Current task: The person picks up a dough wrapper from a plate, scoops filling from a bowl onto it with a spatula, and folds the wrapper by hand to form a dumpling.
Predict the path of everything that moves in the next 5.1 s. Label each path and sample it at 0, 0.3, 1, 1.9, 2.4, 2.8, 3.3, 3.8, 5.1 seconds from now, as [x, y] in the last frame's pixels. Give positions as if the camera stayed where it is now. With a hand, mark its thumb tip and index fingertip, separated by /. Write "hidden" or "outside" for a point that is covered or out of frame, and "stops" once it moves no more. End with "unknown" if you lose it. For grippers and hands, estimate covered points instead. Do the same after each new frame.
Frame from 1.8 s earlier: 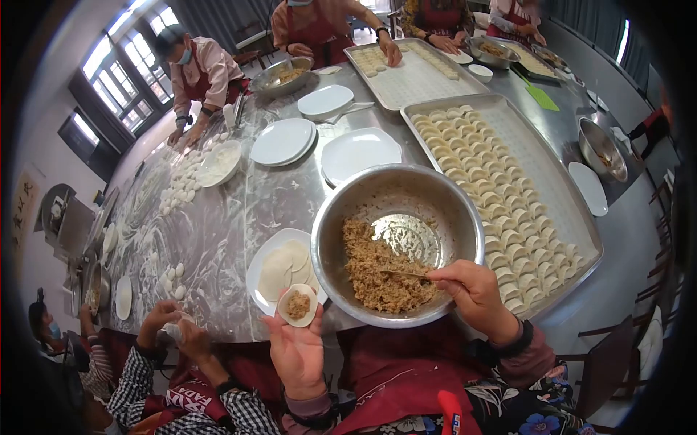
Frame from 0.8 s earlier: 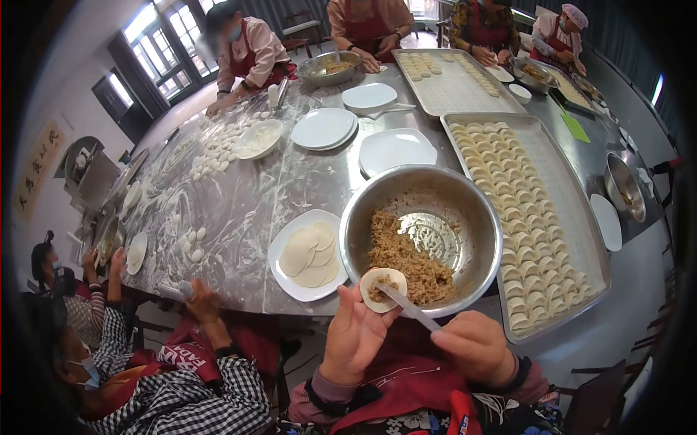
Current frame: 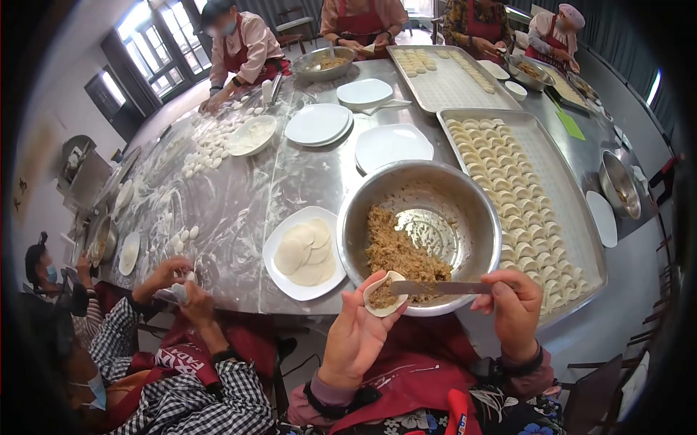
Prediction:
round dough wrapper with filling: [384, 294] [386, 293] [395, 292] [413, 294] [411, 290] [414, 292] [420, 291] [422, 294] [431, 324]
flat metal spatula: [441, 288] [439, 301] [439, 304] [449, 290] [463, 290] [459, 297] [454, 296] [471, 292] hidden
left hand: [341, 291]/[385, 273] [336, 295]/[382, 273] [336, 298]/[391, 270] [362, 304]/[407, 275] [360, 299]/[404, 272] [364, 309]/[405, 272] [376, 310]/[411, 273] [371, 298]/[411, 274] [428, 336]/[433, 300]
right hand: [493, 283]/[480, 279] [493, 290]/[481, 286] [494, 298]/[482, 293] [493, 277]/[481, 275] [505, 277]/[494, 276] [499, 288]/[487, 286] [500, 289]/[488, 285] [513, 276]/[502, 274] [440, 335]/[443, 327]

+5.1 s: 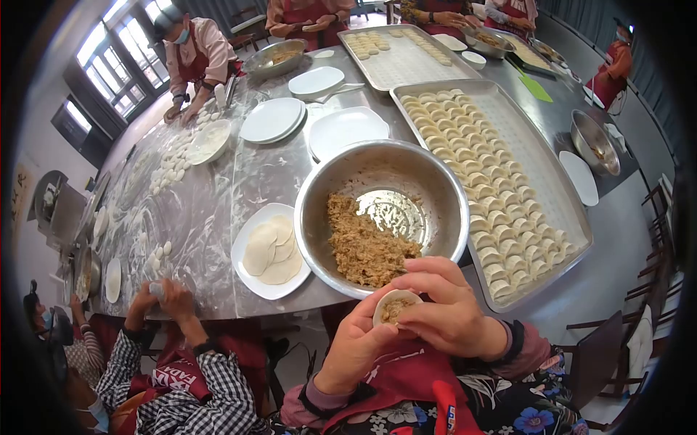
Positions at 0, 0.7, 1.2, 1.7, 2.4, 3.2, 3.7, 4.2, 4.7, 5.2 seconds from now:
left hand: [393, 323]/[397, 284] [382, 330]/[381, 288] [386, 326]/[377, 282] [387, 328]/[385, 289] [393, 323]/[389, 294] [394, 324]/[394, 295] [384, 314]/[373, 274] [388, 317]/[385, 286] [382, 311]/[381, 283] [388, 314]/[377, 277]
right hand: [407, 321]/[407, 312] [422, 297]/[418, 286] [404, 315]/[407, 297] [403, 314]/[403, 299] [404, 313]/[406, 303] [399, 315]/[405, 304] [405, 306]/[411, 298] [400, 305]/[405, 295] stops

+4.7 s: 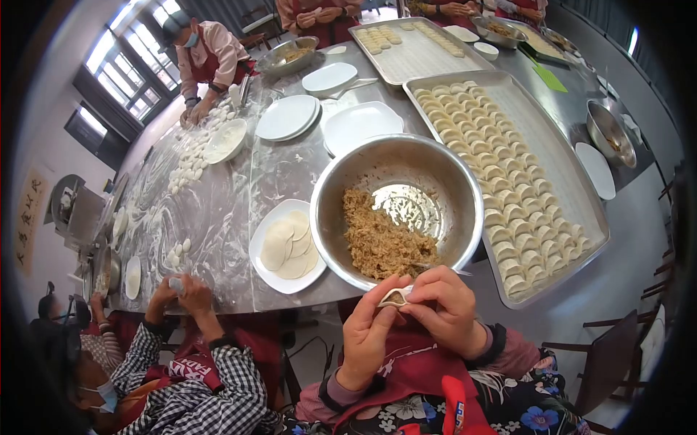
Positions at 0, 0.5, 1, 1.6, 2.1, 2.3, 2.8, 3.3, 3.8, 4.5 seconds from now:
round dough wrapper with filling: [396, 298] [394, 300] [399, 299] [393, 298] [394, 296] [395, 296] [393, 300] [392, 296] [394, 296] [399, 316]
left hand: [393, 306]/[392, 277] [399, 308]/[388, 272] [399, 309]/[399, 280] [397, 307]/[380, 266] [396, 305]/[393, 276] [394, 306]/[391, 277] [388, 303]/[386, 276] [392, 305]/[387, 273] [393, 307]/[390, 276] [401, 313]/[392, 281]
right hand: [405, 306]/[412, 297] [407, 301]/[412, 292] [406, 302]/[412, 295] [407, 302]/[407, 291] [400, 301]/[404, 294] [400, 299]/[403, 288] [395, 302]/[398, 293] [396, 299]/[398, 289] [397, 300]/[398, 292] [401, 316]/[392, 307]

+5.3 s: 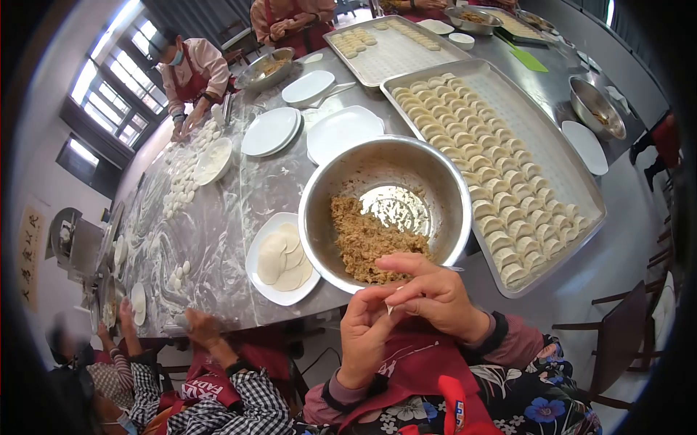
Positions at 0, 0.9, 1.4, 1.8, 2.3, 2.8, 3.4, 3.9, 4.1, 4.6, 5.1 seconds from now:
round dough wrapper with filling: [391, 309] [399, 296] [404, 297] [404, 293] [401, 300] [404, 300] [406, 299] [411, 299] [412, 299] [417, 299] [425, 302]
left hand: [398, 308]/[393, 288] [381, 304]/[393, 267] [363, 295]/[399, 266] [357, 291]/[400, 269] [362, 290]/[404, 270] [372, 289]/[417, 276] [379, 287]/[423, 280] [379, 289]/[423, 278] [380, 291]/[422, 281] [379, 287]/[427, 277] [372, 293]/[424, 274]
right hand: [400, 307]/[391, 301] [406, 294]/[400, 281] [412, 292]/[402, 276] [408, 290]/[401, 263] [404, 299]/[397, 278] [409, 309]/[400, 300] [407, 320]/[399, 313] [407, 323]/[407, 318] [408, 324]/[409, 318] [419, 312]/[414, 309] [430, 303]/[421, 292]

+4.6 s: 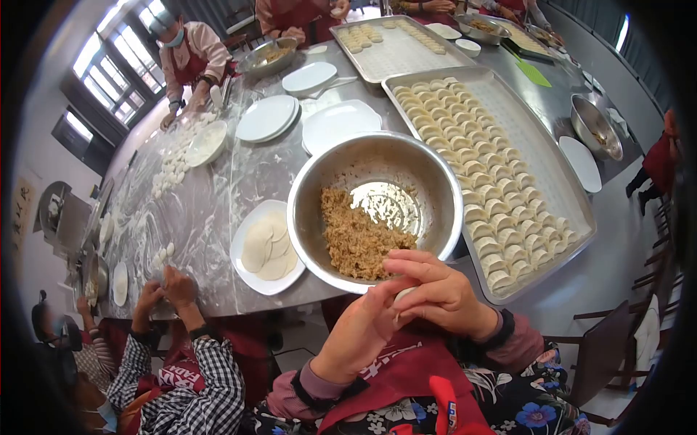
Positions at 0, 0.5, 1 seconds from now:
round dough wrapper with filling: [404, 297] [412, 300] [418, 299]
right hand: [405, 311]/[400, 306] [417, 302]/[409, 290] [423, 303]/[419, 278]

